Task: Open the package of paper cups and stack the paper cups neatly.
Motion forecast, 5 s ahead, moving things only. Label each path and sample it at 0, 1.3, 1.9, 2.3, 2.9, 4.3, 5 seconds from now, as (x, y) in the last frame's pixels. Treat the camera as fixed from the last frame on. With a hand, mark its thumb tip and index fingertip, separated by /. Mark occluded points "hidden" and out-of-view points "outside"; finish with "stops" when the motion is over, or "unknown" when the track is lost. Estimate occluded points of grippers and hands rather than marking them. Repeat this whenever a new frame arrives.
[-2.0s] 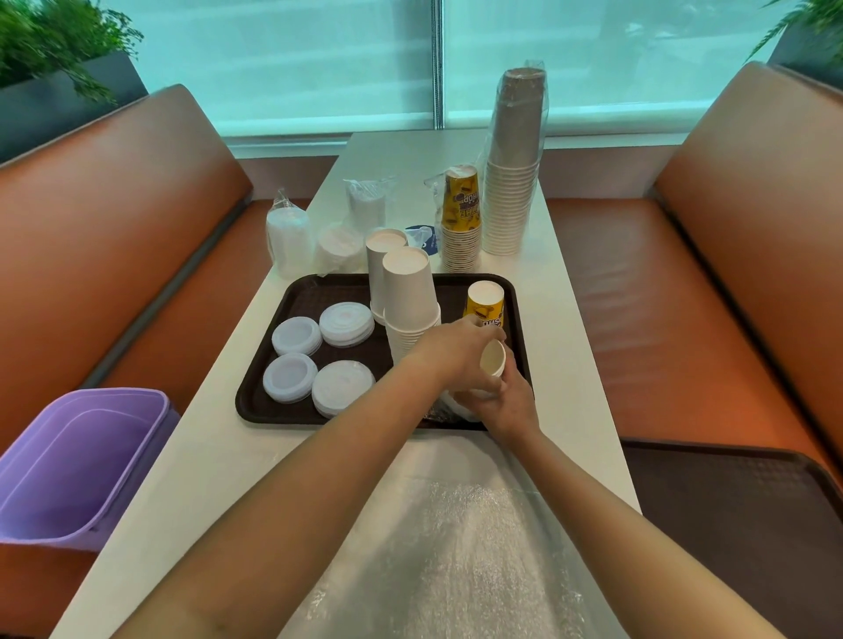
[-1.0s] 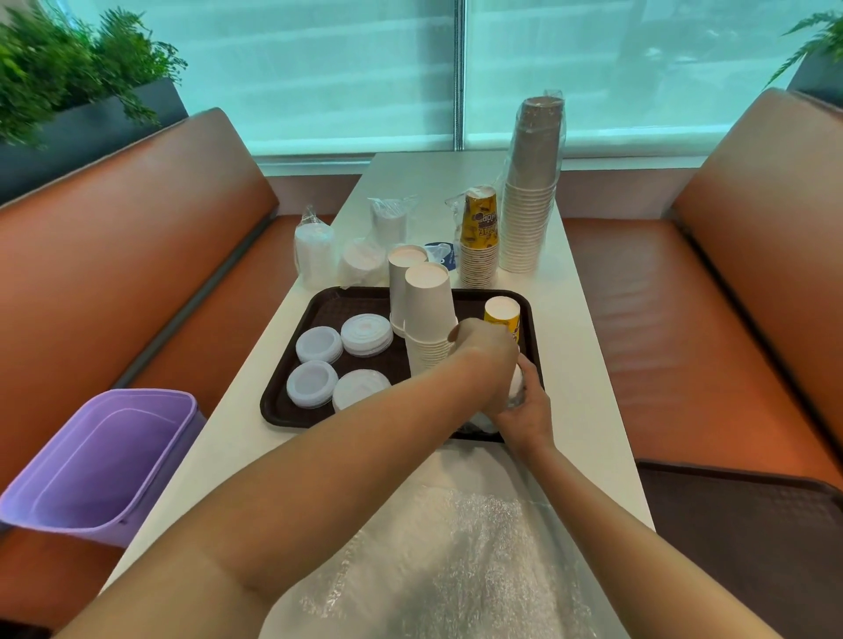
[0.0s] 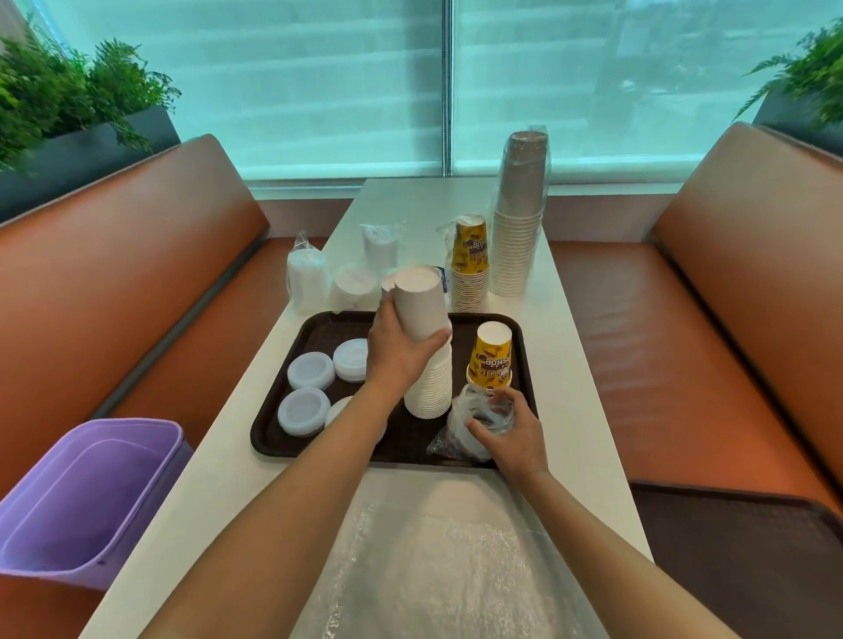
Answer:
long clear plastic sleeve: (472, 422) (482, 358) (452, 404) (383, 468) (365, 543) (324, 622) (348, 599)
left hand: (448, 330)/(398, 293) (416, 408)/(364, 391) (290, 367)/(299, 373) (230, 408)/(230, 406) (234, 463)/(232, 471) (330, 557)/(347, 507) (307, 573)/(312, 519)
right hand: (464, 422)/(491, 392) (566, 331)/(553, 327) (603, 378)/(600, 382) (649, 463)/(634, 464) (600, 521)/(589, 524) (368, 581)/(373, 524) (445, 595)/(461, 543)

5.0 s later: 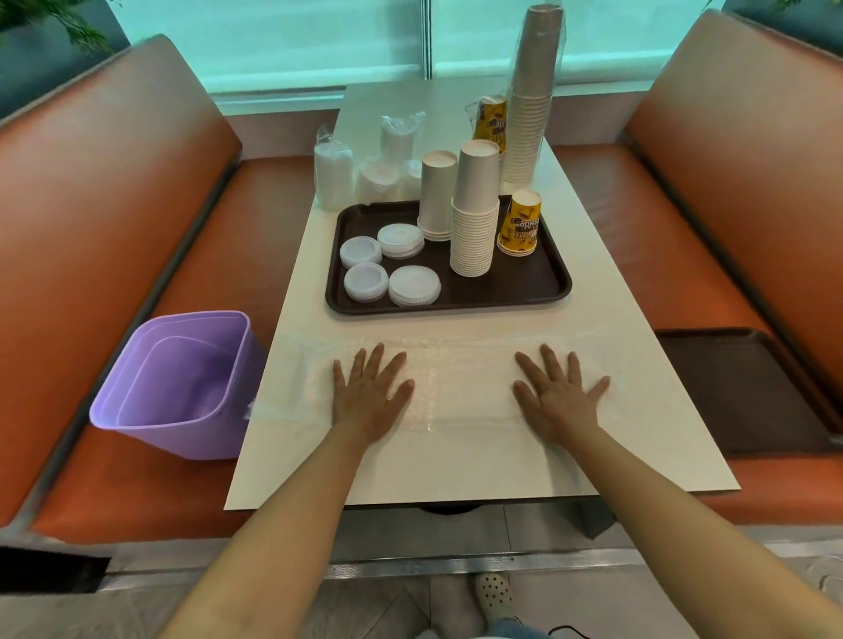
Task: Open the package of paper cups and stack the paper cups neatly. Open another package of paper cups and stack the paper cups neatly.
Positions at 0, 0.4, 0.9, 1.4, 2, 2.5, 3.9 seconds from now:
long clear plastic sleeve: (454, 383) (458, 383) (451, 382) (451, 381) (467, 385) (481, 386) (504, 349)
left hand: (410, 381)/(401, 351) (352, 372)/(325, 345) (411, 370)/(401, 340) (346, 371)/(320, 348) (380, 367)/(366, 341) (378, 365)/(369, 346) (497, 196)/(492, 127)
right hand: (518, 381)/(520, 352) (568, 369)/(585, 346) (497, 358)/(498, 330) (514, 375)/(536, 342) (554, 367)/(553, 340) (577, 364)/(583, 338) (531, 232)/(549, 201)

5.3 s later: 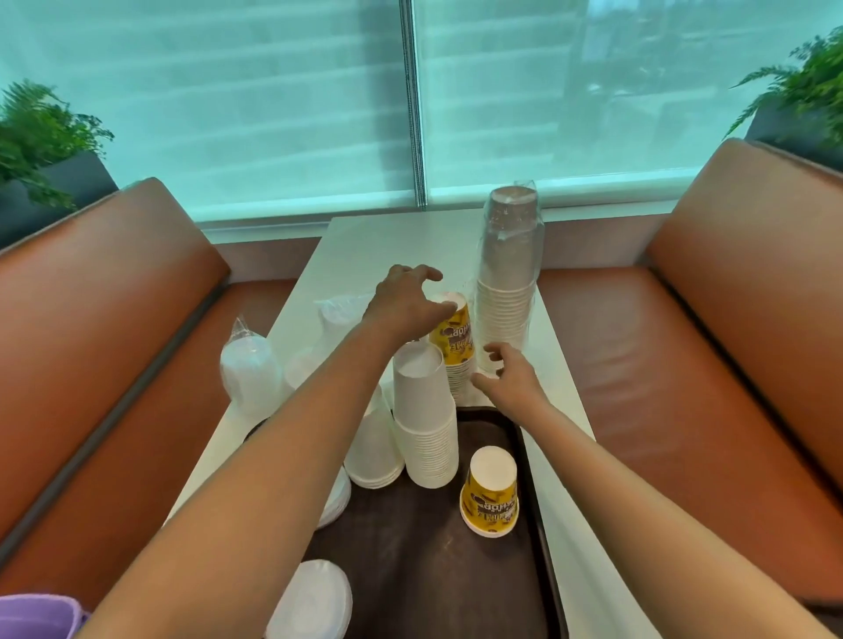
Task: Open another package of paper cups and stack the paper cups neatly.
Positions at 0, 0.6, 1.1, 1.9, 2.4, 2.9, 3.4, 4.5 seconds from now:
stack of yellow paper cups: (456, 347) (456, 350) (443, 324) (382, 349) (368, 583) (408, 563) (425, 533) (416, 527)
short clear plastic cup wrapper: (456, 343) (456, 348) (443, 319) (365, 343) outside outside (420, 482) (413, 452)
left hand: (455, 304)/(440, 270) (467, 330)/(474, 290) (433, 311)/(439, 276) (345, 419)/(303, 324) (418, 617)/(363, 505) (430, 611)/(392, 521) (428, 638)/(410, 556) (442, 618)/(402, 531)
right hand: (468, 376)/(485, 346) (432, 398)/(459, 362) (449, 384)/(467, 339) (434, 231)/(479, 217) (340, 585)/(344, 524) (366, 596)/(424, 501) (387, 615)/(427, 538) (383, 595)/(420, 530)

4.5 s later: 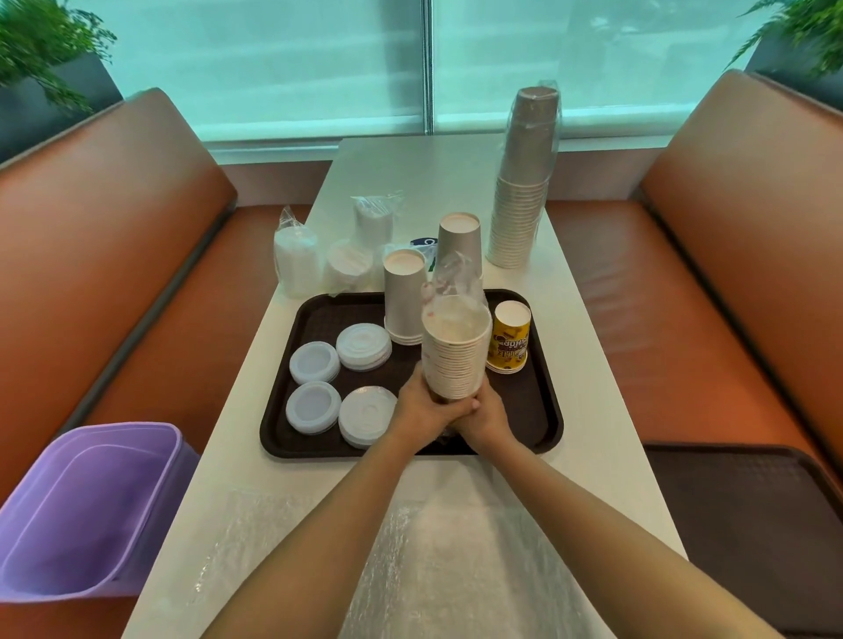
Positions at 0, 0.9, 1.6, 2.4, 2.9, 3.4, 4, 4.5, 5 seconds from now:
stack of yellow paper cups: (456, 350) (434, 342) (436, 340) (438, 362) (440, 360) (439, 349) (438, 347) (438, 349) (439, 361)
short clear plastic cup wrapper: (454, 296) (434, 386) (445, 407) (434, 409) stops
yellow printed paper cup: (508, 337) (508, 337) (508, 352) (496, 391) (496, 391) (496, 391) (496, 391) hidden hidden
yellow printed paper cup: hidden hidden hidden (425, 301) (435, 296) (499, 246) (503, 338) (492, 378) (492, 378)
left hand: (478, 404)/(443, 359) (457, 395)/(424, 355) (463, 397)/(424, 343) (460, 345)/(417, 295) (465, 345)/(424, 295) (461, 346)/(419, 293) (459, 349)/(416, 296) (462, 356)/(419, 311) (464, 357)/(422, 316)
right hand: (430, 399)/(454, 362) (424, 409)/(442, 370) (492, 354)/(521, 320) (434, 307)/(432, 301) (469, 298)/(408, 248) (501, 275)/(523, 210) (484, 361)/(516, 338) (453, 322)/(454, 298) (444, 301)/(395, 264)

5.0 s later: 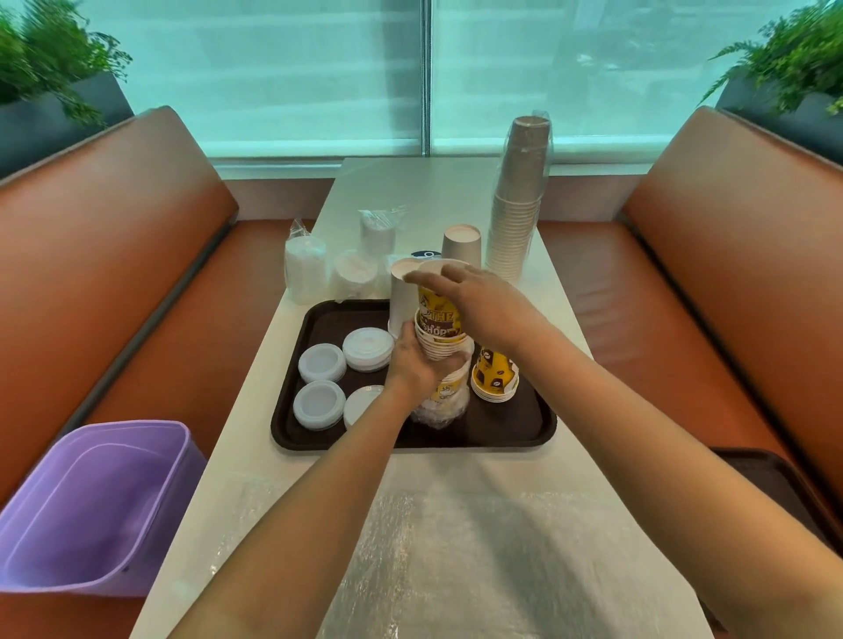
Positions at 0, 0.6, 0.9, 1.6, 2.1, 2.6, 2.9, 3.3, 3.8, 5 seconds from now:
yellow printed paper cup: (440, 302) (458, 275) (514, 260) (493, 356) (489, 369) (489, 369) (489, 369) (489, 369) hidden hidden
yellow printed paper cup: hidden hidden hidden hidden (434, 316) (438, 305) (453, 279) (510, 275) (494, 347) (476, 364)
left hand: (467, 354)/(428, 317) (467, 354)/(424, 314) (465, 357)/(420, 315) (467, 357)/(422, 317) (465, 367)/(432, 332) (467, 366)/(426, 330) (466, 370)/(426, 330) (458, 369)/(418, 331) (452, 365)/(413, 330) (454, 361)/(414, 325)
right hand: (452, 299)/(408, 266) (494, 289)/(462, 243) (492, 293)/(529, 259) (486, 351)/(517, 319) (441, 324)/(431, 313) (466, 312)/(412, 276) (492, 304)/(456, 252) (488, 309)/(523, 276) (474, 375)/(505, 343) (445, 326)/(396, 283)

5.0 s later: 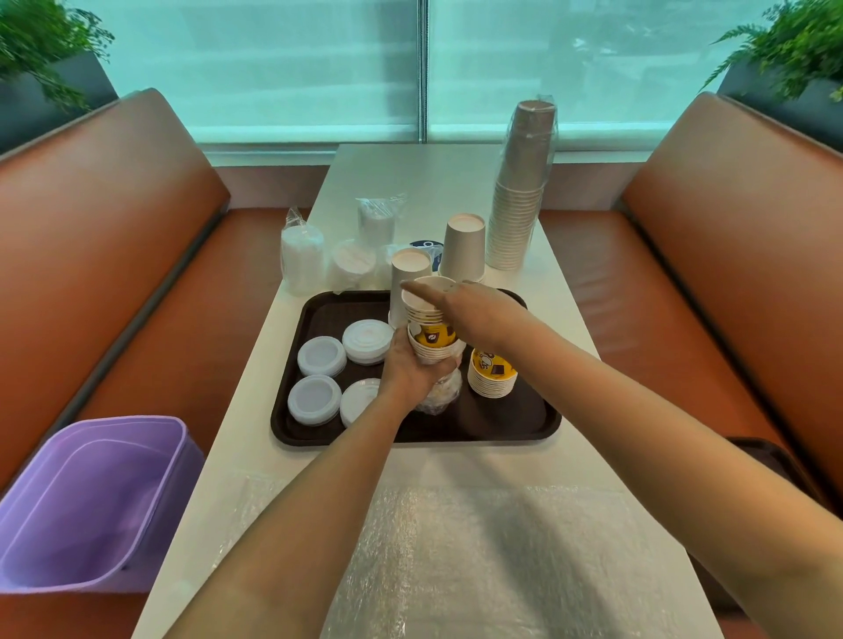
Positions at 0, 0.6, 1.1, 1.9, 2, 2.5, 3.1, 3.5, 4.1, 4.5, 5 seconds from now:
yellow printed paper cup: (429, 312) (436, 304) (433, 311) (467, 275) (491, 268) (501, 317) stops
left hand: (458, 354)/(416, 318) (459, 355)/(420, 318) (458, 358)/(419, 320) (457, 361)/(415, 320) (458, 362)/(415, 320) (457, 362)/(414, 321) (465, 370)/(422, 336) (448, 371)/(411, 319) (455, 359)/(420, 328) (458, 353)/(421, 318) (459, 354)/(418, 316)
right hand: (449, 318)/(399, 275) (442, 320)/(410, 296) (450, 317)/(402, 290) (495, 298)/(476, 241) (497, 299)/(503, 239) (478, 353)/(510, 314) (441, 331)/(440, 306) (436, 343)/(422, 325) (442, 332)/(399, 309) (454, 338)/(405, 305) (464, 314)/(417, 279)

